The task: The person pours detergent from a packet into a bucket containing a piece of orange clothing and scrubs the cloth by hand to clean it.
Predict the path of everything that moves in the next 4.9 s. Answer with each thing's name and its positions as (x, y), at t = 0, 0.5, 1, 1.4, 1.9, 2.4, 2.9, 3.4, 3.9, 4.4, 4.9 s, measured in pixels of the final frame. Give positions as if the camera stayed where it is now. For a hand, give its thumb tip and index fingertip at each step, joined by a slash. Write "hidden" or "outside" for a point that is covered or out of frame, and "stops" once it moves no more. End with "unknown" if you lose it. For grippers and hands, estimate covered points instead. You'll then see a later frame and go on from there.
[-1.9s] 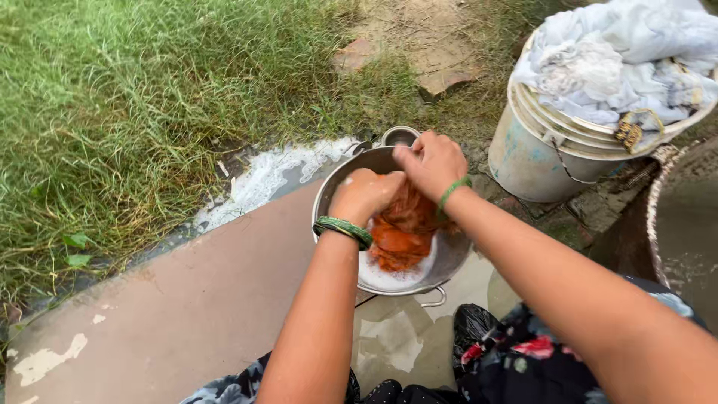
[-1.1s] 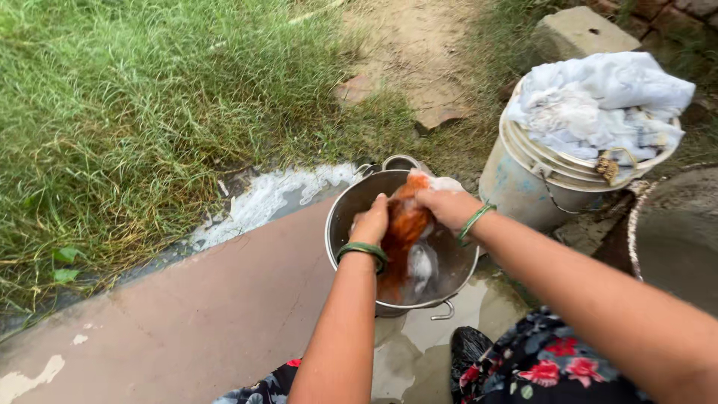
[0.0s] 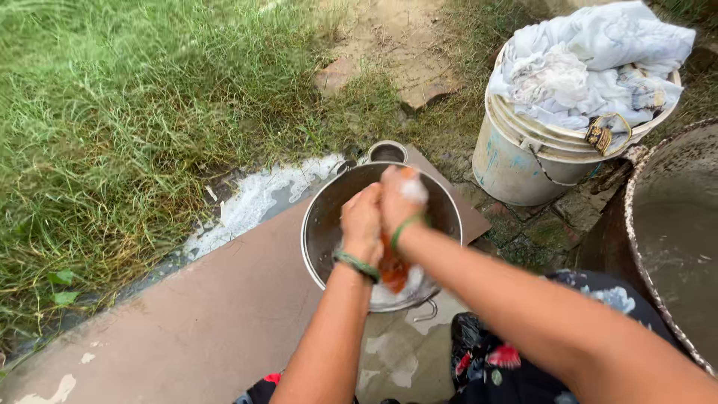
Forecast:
orange cloth: (392, 258) (386, 209) (365, 201) (356, 205) (376, 208) (366, 194) (356, 212) (365, 209) (375, 208) (373, 214) (375, 219)
left hand: (370, 189)/(373, 196) (345, 185)/(356, 189) (348, 191)/(359, 192) (352, 193)/(360, 192) (343, 190)/(345, 180) (344, 184)/(365, 181) (327, 185)/(349, 185) (330, 172)/(343, 167) (350, 184)/(371, 183) (335, 179)/(350, 172) (342, 183)/(339, 172)
right hand: (383, 177)/(378, 194) (404, 146)/(399, 154) (360, 192)/(364, 201) (344, 216)/(353, 216) (394, 174)/(387, 175) (373, 179)/(374, 195) (361, 200)/(363, 205) (389, 185)/(388, 189) (375, 167)/(379, 180) (393, 155)/(397, 170) (377, 178)/(375, 184)

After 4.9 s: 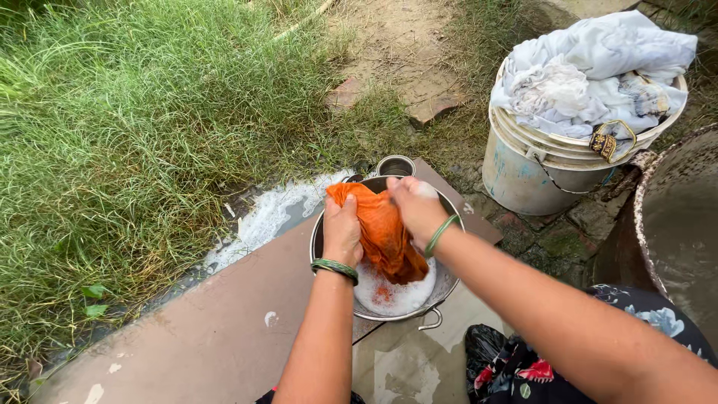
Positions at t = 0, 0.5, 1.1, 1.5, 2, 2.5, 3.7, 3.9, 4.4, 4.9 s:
orange cloth: (383, 230) (393, 285) (381, 232) (393, 292) (386, 237) (385, 216) (402, 239) (407, 232) (406, 260) (393, 298)
left hand: (351, 196)/(348, 186) (361, 194)/(380, 196) (358, 191)/(380, 201) (352, 196)/(374, 196) (359, 187)/(364, 182) (360, 184)/(378, 199) (384, 202)/(390, 201) (386, 203)/(394, 199) (359, 188)/(377, 216) (345, 190)/(363, 220)
right hand: (384, 190)/(382, 196) (373, 186)/(379, 197) (373, 191)/(379, 194) (384, 174)/(390, 183) (388, 165)/(390, 185) (372, 221)/(373, 202) (399, 154)/(402, 172) (416, 140)/(422, 154) (374, 173)/(383, 181) (377, 174)/(383, 189)

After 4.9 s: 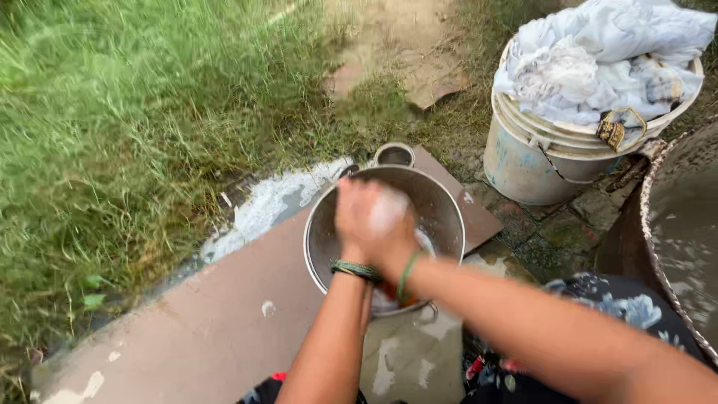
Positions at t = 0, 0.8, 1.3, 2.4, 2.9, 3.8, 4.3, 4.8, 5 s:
orange cloth: (393, 290) (398, 272) (395, 238) (371, 215) (395, 200) (351, 210) (332, 258) (372, 220) (381, 217)
left hand: (343, 180)/(362, 211) (344, 175)/(358, 206) (392, 216)/(393, 220) (351, 183)/(369, 196) (364, 182)/(379, 179) (370, 179)/(386, 182) (367, 177)/(385, 174) (357, 183)/(354, 165) (368, 193)/(371, 174)
right hand: (376, 163)/(383, 178) (372, 176)/(376, 187) (417, 98)/(416, 126) (367, 208)/(372, 222) (399, 148)/(396, 176) (376, 158)/(381, 173) (360, 192)/(369, 209) (405, 166)/(395, 190) (392, 182)/(384, 188)

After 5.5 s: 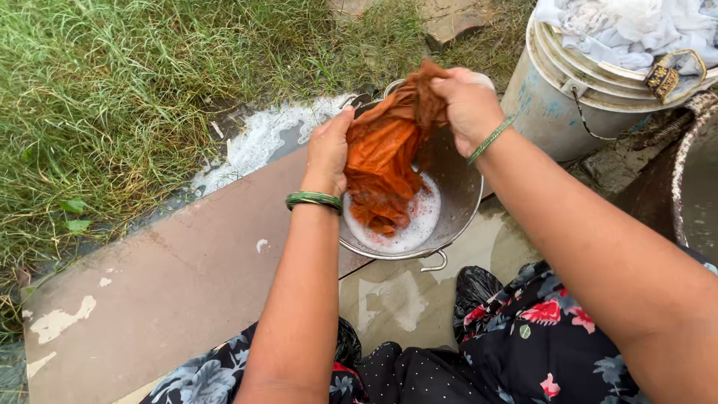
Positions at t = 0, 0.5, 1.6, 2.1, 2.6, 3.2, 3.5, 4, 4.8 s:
orange cloth: (387, 151) (392, 166) (375, 169) (367, 162) (371, 169) (398, 167) (393, 167) (398, 151) (401, 173)
left hand: (349, 107)/(362, 118) (360, 116)/(371, 133) (360, 125)/(352, 102) (327, 97)/(341, 98) (322, 102)/(345, 101) (364, 113)/(385, 121) (353, 103)/(380, 107) (343, 107)/(374, 111) (363, 109)/(387, 114)
right hand: (421, 87)/(415, 94) (364, 139)/(369, 153) (395, 108)/(387, 118) (417, 110)/(415, 108) (396, 124)/(394, 132) (384, 94)/(394, 117) (402, 88)/(402, 107) (421, 99)/(418, 96) (368, 139)/(373, 144)

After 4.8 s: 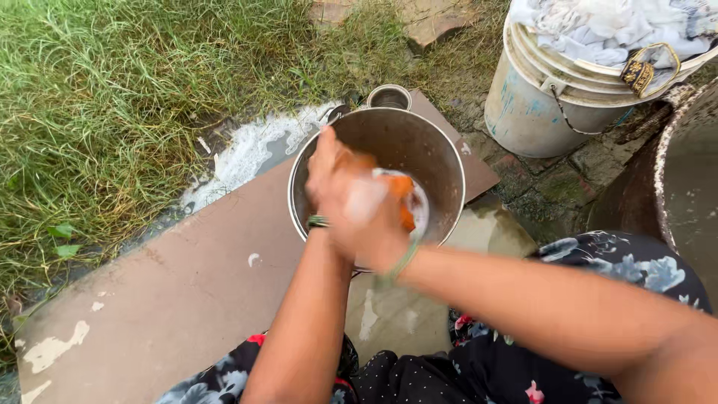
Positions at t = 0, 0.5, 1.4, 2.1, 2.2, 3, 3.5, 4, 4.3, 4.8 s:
orange cloth: (387, 185) (397, 174) (378, 177) (379, 160) (375, 157) (390, 157) (397, 183) (406, 198) (421, 207) (390, 221)
left hand: (347, 122)/(370, 126) (373, 152)/(398, 163) (360, 126)/(376, 128) (320, 125)/(336, 127) (344, 125)/(363, 133) (368, 155)/(372, 146) (352, 125)/(371, 118) (351, 120)/(371, 115) (355, 122)/(377, 115) (350, 125)/(371, 133)
right hand: (352, 153)/(357, 157) (431, 51)/(426, 80) (371, 101)/(385, 104) (406, 101)/(401, 104) (382, 117)/(386, 122) (422, 59)/(413, 70) (371, 92)/(380, 109) (355, 137)/(362, 144) (368, 116)/(375, 131) (368, 101)/(376, 120)

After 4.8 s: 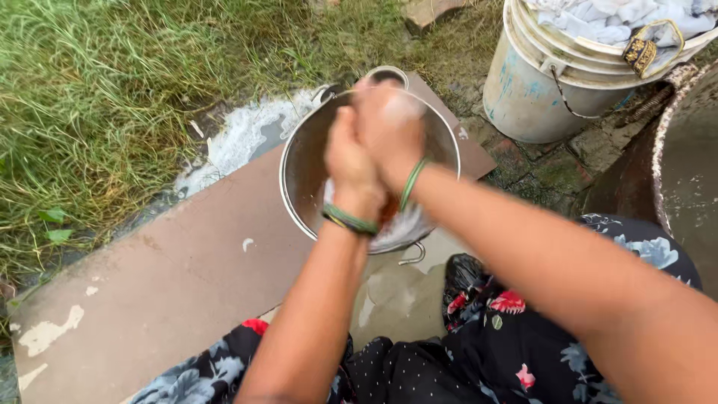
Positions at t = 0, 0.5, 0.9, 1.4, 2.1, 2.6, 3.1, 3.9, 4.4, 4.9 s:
orange cloth: (388, 208) (405, 194) (396, 188) (391, 188) (381, 163) (384, 237) (387, 225) (365, 170) (380, 167) (391, 195)
left hand: (346, 111)/(367, 119) (340, 117)/(366, 111) (338, 113)/(365, 106) (350, 114)/(374, 108) (352, 119)/(354, 123) (360, 229)/(361, 225) (363, 215)/(358, 215) (346, 141)/(346, 138) (371, 149)/(369, 148) (359, 122)/(373, 150)
right hand: (364, 86)/(373, 106) (367, 86)/(376, 99) (368, 100)/(374, 123) (371, 87)/(375, 106) (397, 62)/(392, 87) (393, 222)/(386, 223) (384, 203)/(383, 205) (413, 82)/(405, 85) (401, 89)/(389, 96) (353, 128)/(370, 137)

